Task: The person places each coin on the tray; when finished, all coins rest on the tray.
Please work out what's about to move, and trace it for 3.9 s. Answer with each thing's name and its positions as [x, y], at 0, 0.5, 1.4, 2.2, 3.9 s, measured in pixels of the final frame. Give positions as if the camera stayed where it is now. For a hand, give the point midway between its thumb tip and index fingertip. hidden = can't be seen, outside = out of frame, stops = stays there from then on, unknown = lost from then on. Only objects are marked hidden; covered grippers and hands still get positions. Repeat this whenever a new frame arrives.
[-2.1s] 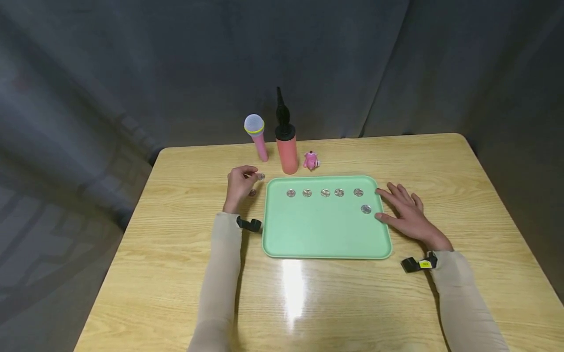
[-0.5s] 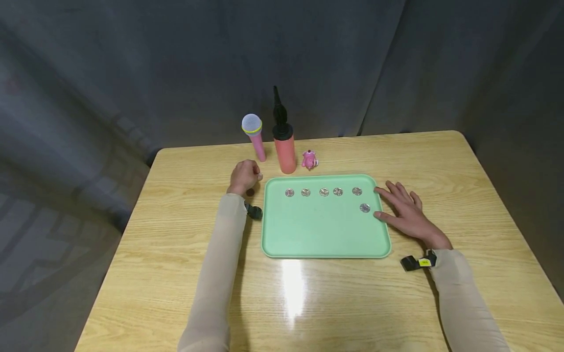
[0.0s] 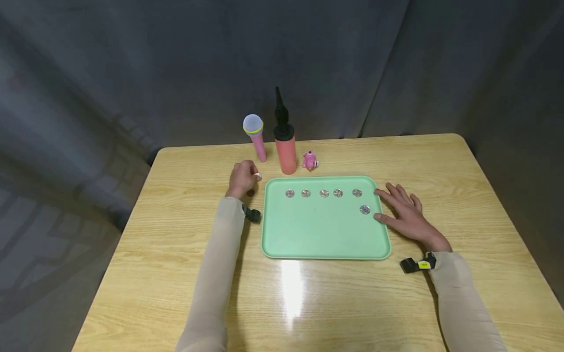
left hand: [260, 176] [254, 176] [247, 177] [258, 179] unknown

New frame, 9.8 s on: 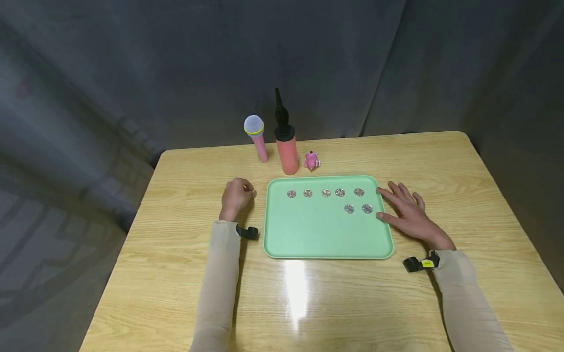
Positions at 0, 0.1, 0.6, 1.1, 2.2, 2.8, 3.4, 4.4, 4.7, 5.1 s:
silver coin: [253, 194] [253, 194] [254, 194] [254, 194] [253, 195] [258, 191] [273, 191] [303, 196] [311, 198] [321, 201]
left hand: [255, 192] [255, 192] [256, 193] [256, 193] [251, 192] [257, 188] [272, 188] [304, 194] [312, 195] [322, 199]

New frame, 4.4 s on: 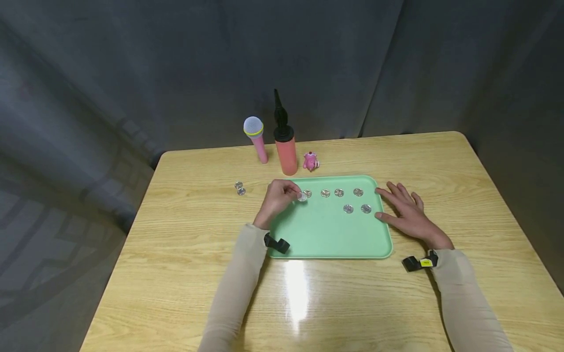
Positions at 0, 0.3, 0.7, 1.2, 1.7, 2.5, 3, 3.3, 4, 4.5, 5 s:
silver coin: [302, 197] [310, 198] [320, 202] [328, 206] [331, 208] stops
left hand: [303, 194] [312, 195] [321, 199] [331, 203] [333, 207] [337, 208] [337, 206] [328, 195] [293, 185] [261, 180] [243, 180]

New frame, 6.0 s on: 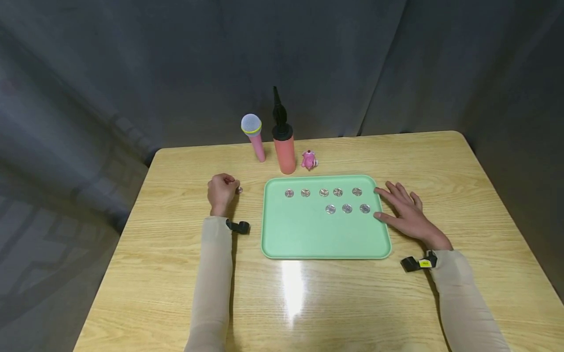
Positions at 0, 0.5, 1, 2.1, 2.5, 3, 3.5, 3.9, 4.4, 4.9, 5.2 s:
silver coin: [236, 183] [235, 182] [234, 184] [234, 181] [242, 179] [251, 179] [263, 181] [276, 185] [292, 192] [302, 197] [309, 202]
left hand: [237, 182] [235, 182] [232, 181] [231, 178] [240, 177] [249, 176] [262, 177] [277, 181] [293, 187] [303, 192] [309, 197]

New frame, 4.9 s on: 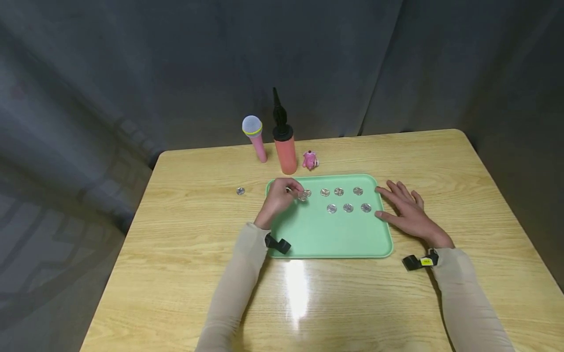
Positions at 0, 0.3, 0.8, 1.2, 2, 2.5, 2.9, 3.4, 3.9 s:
silver coin: [303, 197] [309, 201] [314, 206] stops
left hand: [304, 192] [310, 197] [317, 204] [319, 207] [317, 206] [296, 187] [267, 175] [243, 175] [239, 183]

